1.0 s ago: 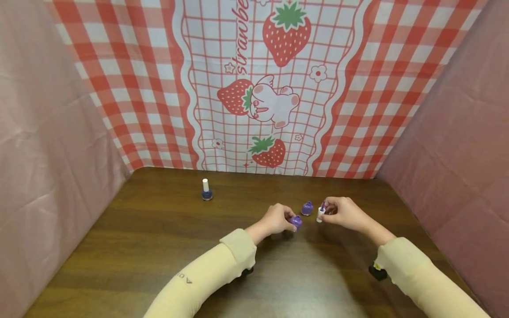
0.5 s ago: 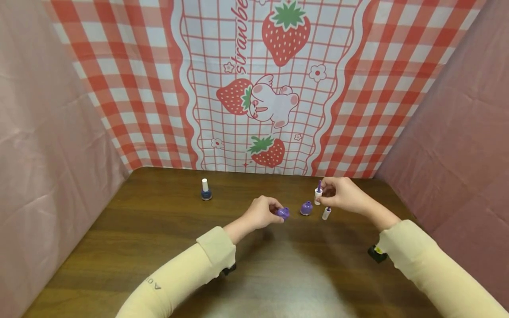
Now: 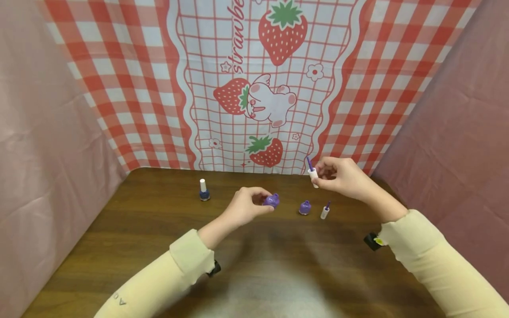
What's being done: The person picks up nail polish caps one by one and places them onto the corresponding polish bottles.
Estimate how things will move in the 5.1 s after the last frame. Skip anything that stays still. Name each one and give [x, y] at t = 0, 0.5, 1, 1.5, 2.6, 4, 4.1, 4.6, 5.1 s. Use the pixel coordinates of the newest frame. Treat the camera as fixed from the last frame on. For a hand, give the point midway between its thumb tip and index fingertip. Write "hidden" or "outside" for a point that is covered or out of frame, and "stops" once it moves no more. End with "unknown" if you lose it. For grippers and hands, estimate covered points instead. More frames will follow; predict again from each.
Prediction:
purple nail polish bottle: [272, 201] [264, 205] [260, 212] [259, 214] [263, 217] [273, 217] stops
white nail polish cap with purple brush: [314, 178] [308, 172] [299, 187] [296, 193] [288, 201] [280, 200] stops
left hand: [278, 203] [270, 207] [266, 212] [265, 214] [269, 217] [279, 215] stops
right hand: [318, 179] [310, 176] [302, 189] [300, 194] [291, 203] [285, 202] [286, 201] [282, 199] [281, 190]

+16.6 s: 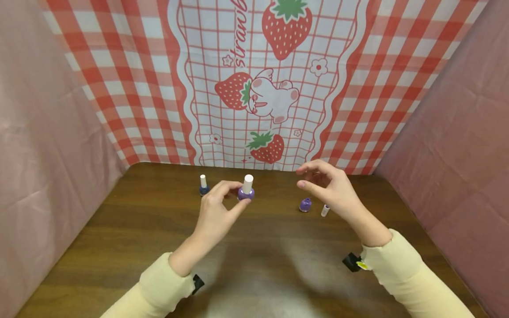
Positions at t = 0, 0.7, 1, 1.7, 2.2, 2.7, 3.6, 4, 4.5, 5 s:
purple nail polish bottle: [247, 194] [206, 188] [195, 189] [176, 191] [173, 197] [174, 200] stops
white nail polish cap with purple brush: [248, 184] [203, 180] [191, 181] [173, 184] [170, 188] [171, 189] stops
left hand: [252, 193] [212, 188] [201, 189] [182, 191] [178, 195] [179, 198] [180, 196] [183, 193] [225, 194] [265, 196]
right hand: [302, 177] [338, 175] [342, 181] [336, 195] [329, 206] stops

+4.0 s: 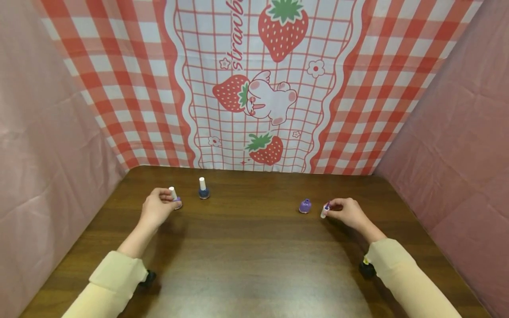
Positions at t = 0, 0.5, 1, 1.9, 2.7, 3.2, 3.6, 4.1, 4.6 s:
purple nail polish bottle: [305, 207] [305, 207] [305, 207] [305, 207] [305, 207] [305, 205] [305, 204] [302, 200] [285, 198]
white nail polish cap with purple brush: [325, 211] [325, 211] [324, 211] [324, 211] [325, 212] [324, 211] [325, 211] [324, 206] [325, 197]
left hand: [182, 196] [223, 196] [263, 198] [300, 197] [306, 202] [310, 206] [311, 206] [307, 202] [291, 200]
right hand: [329, 210] [329, 210] [328, 210] [328, 211] [328, 211] [328, 210] [328, 210] [327, 206] [329, 196]

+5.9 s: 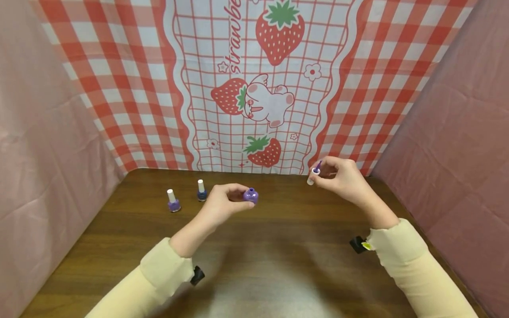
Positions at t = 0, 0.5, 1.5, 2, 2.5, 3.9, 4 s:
purple nail polish bottle: [251, 196] [247, 199] [260, 219] [259, 223] stops
white nail polish cap with purple brush: [313, 176] [311, 177] [296, 196] [294, 209] [295, 212] [289, 215] [287, 216]
left hand: [258, 198] [254, 201] [266, 220] [265, 224] stops
right hand: [316, 175] [312, 177] [298, 198] [294, 211] [293, 214] [287, 219] [285, 219]

